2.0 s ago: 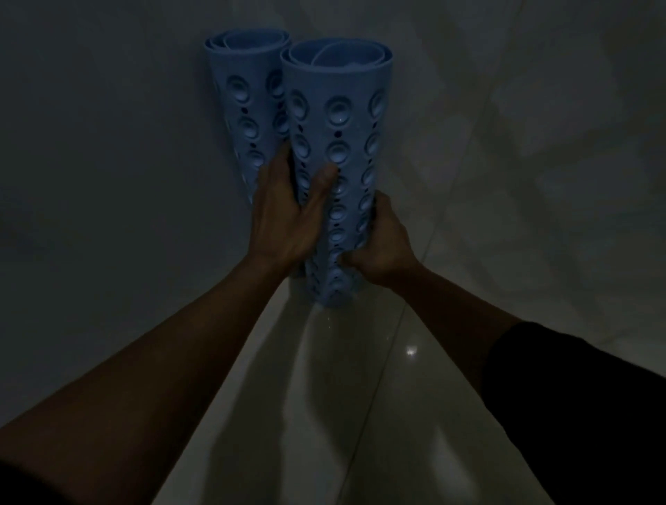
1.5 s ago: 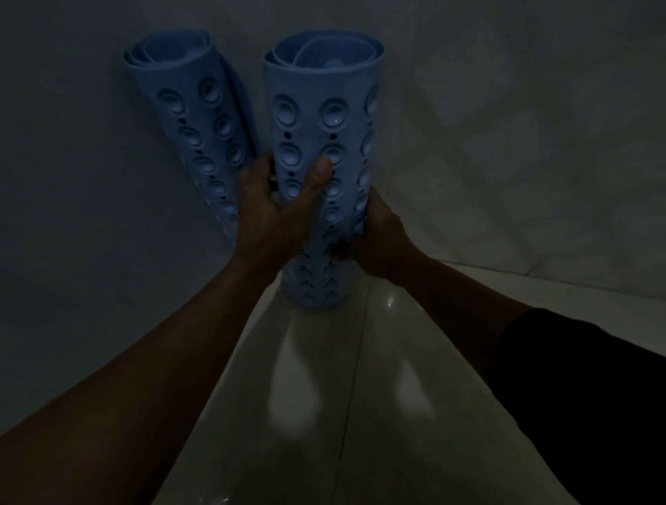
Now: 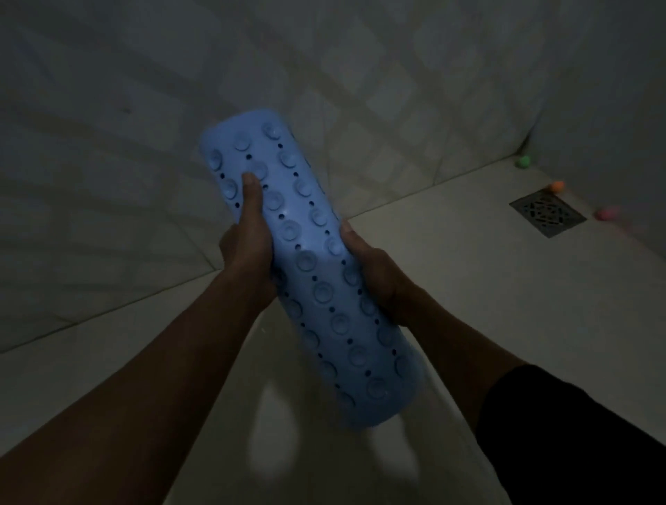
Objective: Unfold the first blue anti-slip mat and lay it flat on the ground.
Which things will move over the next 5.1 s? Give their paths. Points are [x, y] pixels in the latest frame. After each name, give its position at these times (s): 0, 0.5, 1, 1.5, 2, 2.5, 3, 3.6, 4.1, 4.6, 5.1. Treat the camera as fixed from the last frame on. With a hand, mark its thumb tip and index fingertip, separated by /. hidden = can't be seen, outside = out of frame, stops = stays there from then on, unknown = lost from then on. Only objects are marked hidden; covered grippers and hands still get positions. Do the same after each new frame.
blue anti-slip mat: [310, 266] [341, 321] [436, 296] [420, 310] [406, 322] [395, 327] [389, 332] [366, 347] [331, 359] [311, 374] [294, 376]
left hand: [259, 170]/[286, 199] [307, 262]/[295, 268] [413, 265]/[398, 268] [395, 287]/[374, 288] [369, 318]/[364, 322] [346, 325]/[352, 324] [330, 331]/[309, 323] [281, 359]/[270, 351] [237, 382]/[235, 381] [188, 413]/[194, 407] [171, 453]/[142, 435]
right hand: [334, 221]/[320, 248] [354, 264]/[338, 288] [449, 254]/[438, 262] [426, 277]/[425, 274] [380, 302]/[387, 287] [362, 305]/[368, 285] [342, 320]/[353, 299] [310, 344]/[319, 324] [262, 368]/[277, 343] [220, 398]/[231, 371] [178, 421]/[183, 408]

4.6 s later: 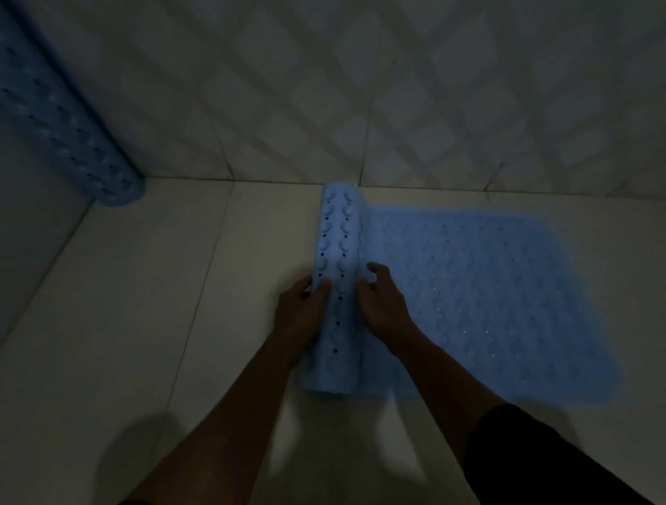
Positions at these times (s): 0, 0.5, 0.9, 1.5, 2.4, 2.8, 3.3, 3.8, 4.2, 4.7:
blue anti-slip mat: [453, 297] [433, 293] [421, 290] [408, 295] [398, 291] stops
left hand: [336, 277]/[331, 279] [303, 304]/[279, 281] [259, 316]/[254, 290] [234, 311]/[222, 274] [296, 243]/[288, 219] [296, 242]/[287, 217] [299, 244]/[288, 220] [312, 243]/[296, 220] [464, 263]/[447, 235] [473, 252]/[465, 225]
right hand: [361, 279]/[370, 265] [315, 282]/[315, 277] [276, 290]/[276, 264] [287, 296]/[281, 273] [314, 243]/[317, 216] [312, 245]/[315, 216] [312, 245]/[316, 218] [341, 254]/[343, 225] [483, 253]/[499, 228] [492, 246]/[505, 224]

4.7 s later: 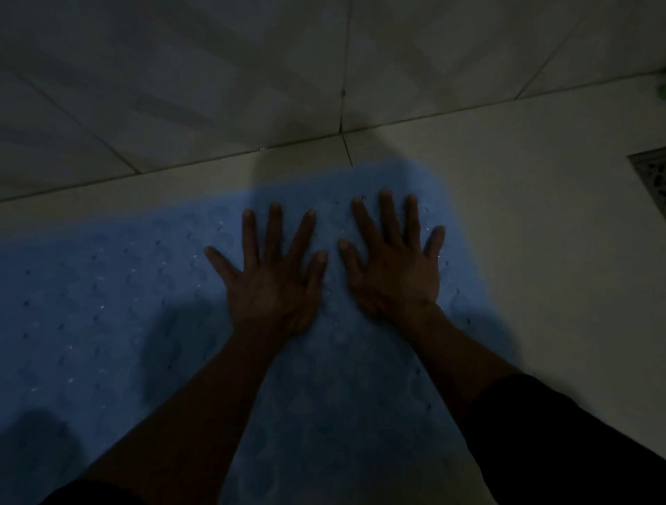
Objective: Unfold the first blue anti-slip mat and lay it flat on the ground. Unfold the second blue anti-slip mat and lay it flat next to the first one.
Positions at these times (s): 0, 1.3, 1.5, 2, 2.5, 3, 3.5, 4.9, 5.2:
left hand: [320, 257]/[306, 212] [357, 378]/[342, 326] [354, 383]/[336, 331] [353, 383]/[338, 333] [139, 461]/[108, 410] [12, 437]/outside [15, 437]/outside outside outside
right hand: [346, 241]/[365, 196] [388, 362]/[409, 309] [388, 370]/[407, 319] [384, 369]/[404, 318] [214, 430]/[208, 370] [63, 425]/[53, 365] [64, 425]/[52, 369] outside outside

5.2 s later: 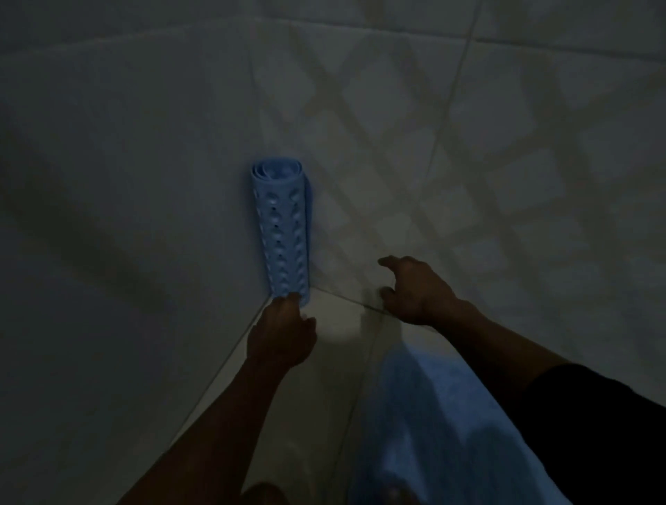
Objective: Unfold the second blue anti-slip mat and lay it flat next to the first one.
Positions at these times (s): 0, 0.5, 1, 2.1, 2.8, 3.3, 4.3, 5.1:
blue anti-slip mat: [283, 231] [285, 228] [289, 233] [564, 279] outside outside outside outside
left hand: [311, 318]/[295, 295] [289, 198]/[262, 187] [308, 205]/[279, 185] [597, 173]/[565, 169] outside outside outside outside
right hand: [381, 288]/[382, 256] [302, 239]/[316, 211] [295, 250]/[311, 222] [558, 318]/[576, 276] outside outside outside outside

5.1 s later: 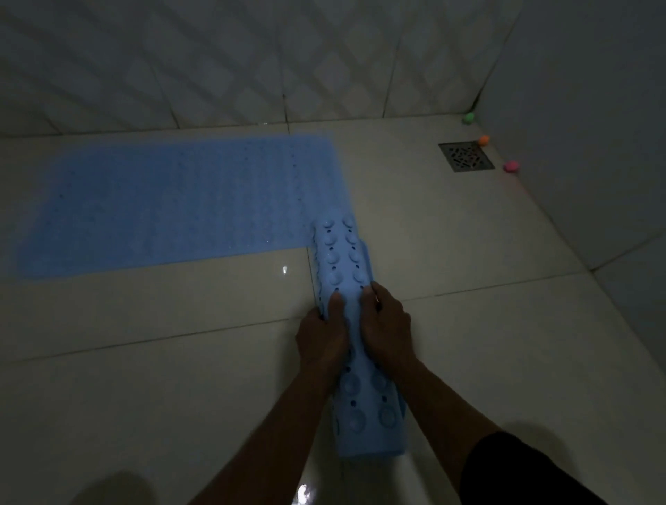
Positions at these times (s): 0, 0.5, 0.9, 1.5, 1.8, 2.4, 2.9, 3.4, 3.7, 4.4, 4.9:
blue anti-slip mat: [352, 331] [350, 336] [344, 344] [332, 351] [331, 350] [315, 356] [286, 356] [270, 358] [255, 364] [236, 364] [217, 364]
left hand: [337, 290]/[341, 308] [341, 300]/[338, 323] [328, 309]/[331, 339] [298, 320]/[294, 318] [305, 327]/[285, 314] [253, 332]/[242, 327] [187, 338]/[185, 333] [157, 346]/[157, 339] [122, 348]/[133, 342] [98, 401]/[64, 371] [64, 420]/[30, 394]
right hand: [368, 286]/[366, 281] [367, 296]/[357, 297] [358, 303]/[358, 295] [344, 320]/[347, 299] [318, 324]/[323, 319] [296, 335]/[294, 316] [198, 351]/[236, 323] [185, 350]/[205, 326] [145, 350]/[165, 325] [96, 351]/[118, 320] [59, 364]/[68, 338]

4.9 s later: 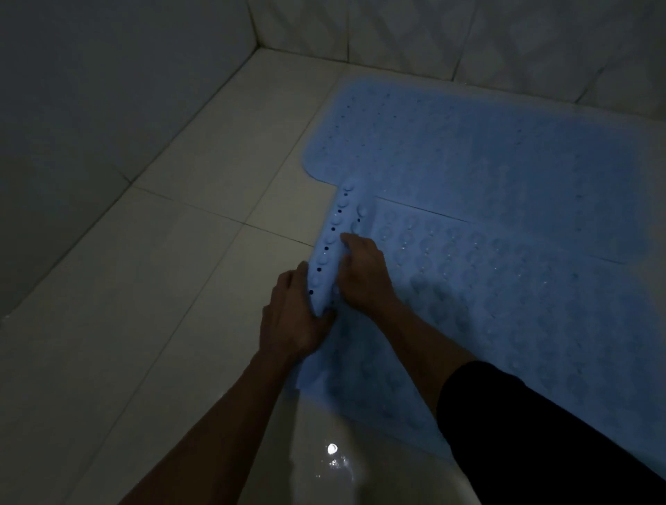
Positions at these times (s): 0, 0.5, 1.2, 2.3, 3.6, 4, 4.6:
blue anti-slip mat: [479, 333] [450, 325] [432, 318] stops
left hand: [342, 310]/[313, 273] [286, 276]/[276, 259] [295, 264]/[277, 237] [334, 230]/[326, 202] [334, 229]/[325, 204] [307, 298]/[291, 268] [304, 303]/[290, 271]
right hand: [346, 261]/[347, 242] [329, 275]/[327, 240] [343, 254]/[338, 227] [343, 242]/[354, 209] [349, 242]/[353, 212] [327, 327]/[336, 282] [320, 331]/[334, 284]

